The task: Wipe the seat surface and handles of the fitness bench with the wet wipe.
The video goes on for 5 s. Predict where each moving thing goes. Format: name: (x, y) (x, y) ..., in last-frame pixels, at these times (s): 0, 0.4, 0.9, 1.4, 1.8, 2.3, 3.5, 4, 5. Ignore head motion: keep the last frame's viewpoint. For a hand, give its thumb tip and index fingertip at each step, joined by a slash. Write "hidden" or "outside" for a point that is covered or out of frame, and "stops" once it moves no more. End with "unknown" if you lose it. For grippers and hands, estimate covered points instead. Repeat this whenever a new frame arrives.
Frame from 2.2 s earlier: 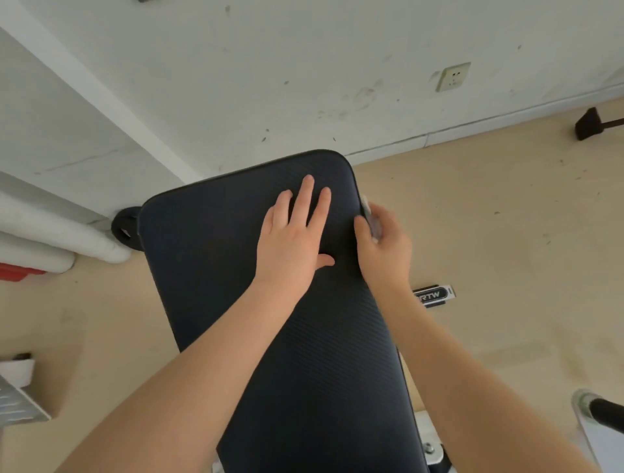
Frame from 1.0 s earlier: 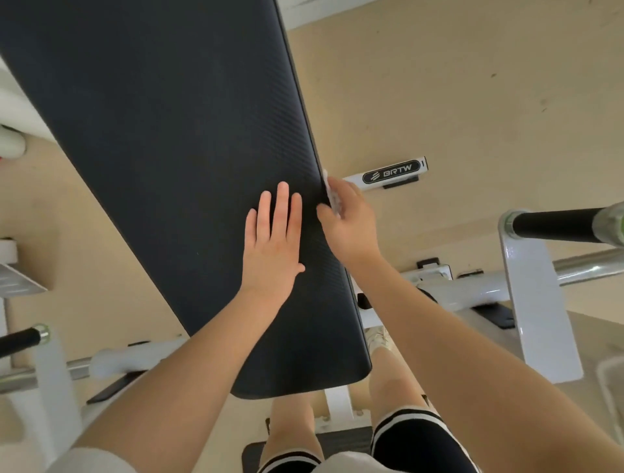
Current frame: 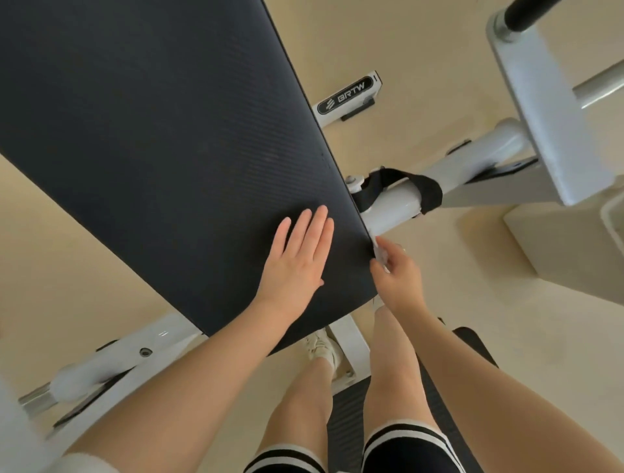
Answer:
white wet wipe: (381, 255) (358, 291) (333, 330) (254, 379) (231, 365) (205, 350) (1, 158) outside outside
left hand: (311, 285)/(318, 219) (300, 278)/(319, 225) (292, 308)/(280, 262) (219, 394)/(203, 374) (221, 406)/(216, 386) (225, 347)/(223, 332) (112, 219)/(99, 212) (103, 226)/(90, 216) outside
right hand: (374, 256)/(374, 232) (379, 249)/(365, 245) (332, 326)/(332, 320) (260, 374)/(247, 375) (224, 363)/(227, 358) (212, 355)/(216, 344) (35, 198)/(41, 175) (9, 173)/(19, 184) outside

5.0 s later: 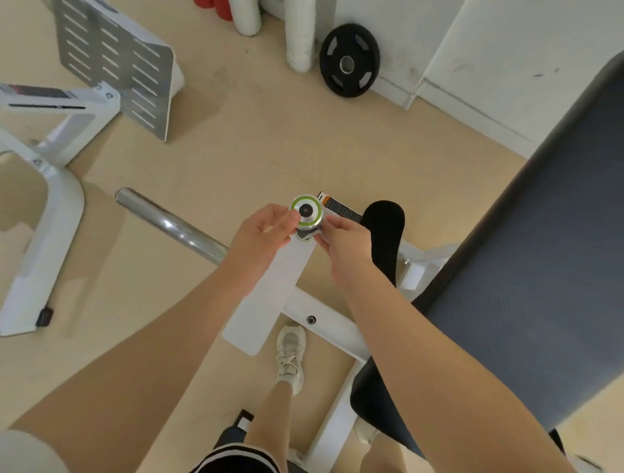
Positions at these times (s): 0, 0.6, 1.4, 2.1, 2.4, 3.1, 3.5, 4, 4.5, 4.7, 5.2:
white wet wipe: (314, 234) (317, 214) (323, 182) (334, 249) (514, 353) outside outside outside outside outside outside
left hand: (303, 210)/(304, 221) (301, 215)/(299, 219) (286, 213)/(301, 207) (268, 194)/(276, 172) (501, 325)/(524, 341) outside outside outside outside outside outside
right hand: (313, 220)/(312, 216) (312, 221)/(307, 216) (323, 182)/(309, 172) (335, 252)/(332, 235) (520, 358)/(519, 334) outside outside outside outside outside outside

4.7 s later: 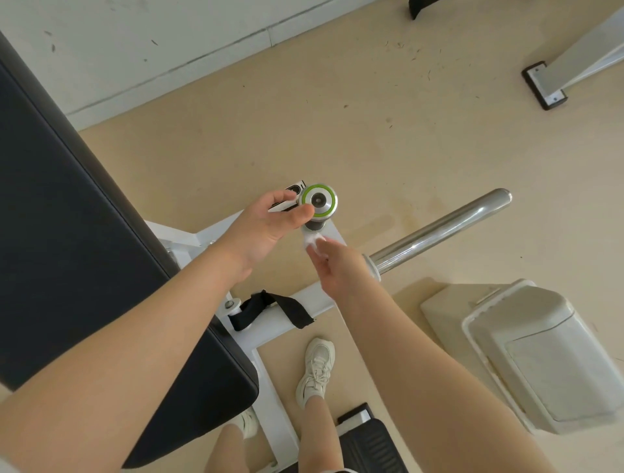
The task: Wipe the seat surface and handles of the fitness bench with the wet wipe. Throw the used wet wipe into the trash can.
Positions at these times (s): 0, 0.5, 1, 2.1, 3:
white wet wipe: (314, 241) (353, 190) (322, 173) outside (575, 405)
left hand: (320, 208)/(310, 197) (271, 206)/(285, 210) (273, 215)/(292, 214) outside (524, 341)/(594, 338)
right hand: (315, 242)/(315, 238) (356, 191)/(353, 182) (305, 157)/(299, 152) outside (571, 407)/(580, 407)

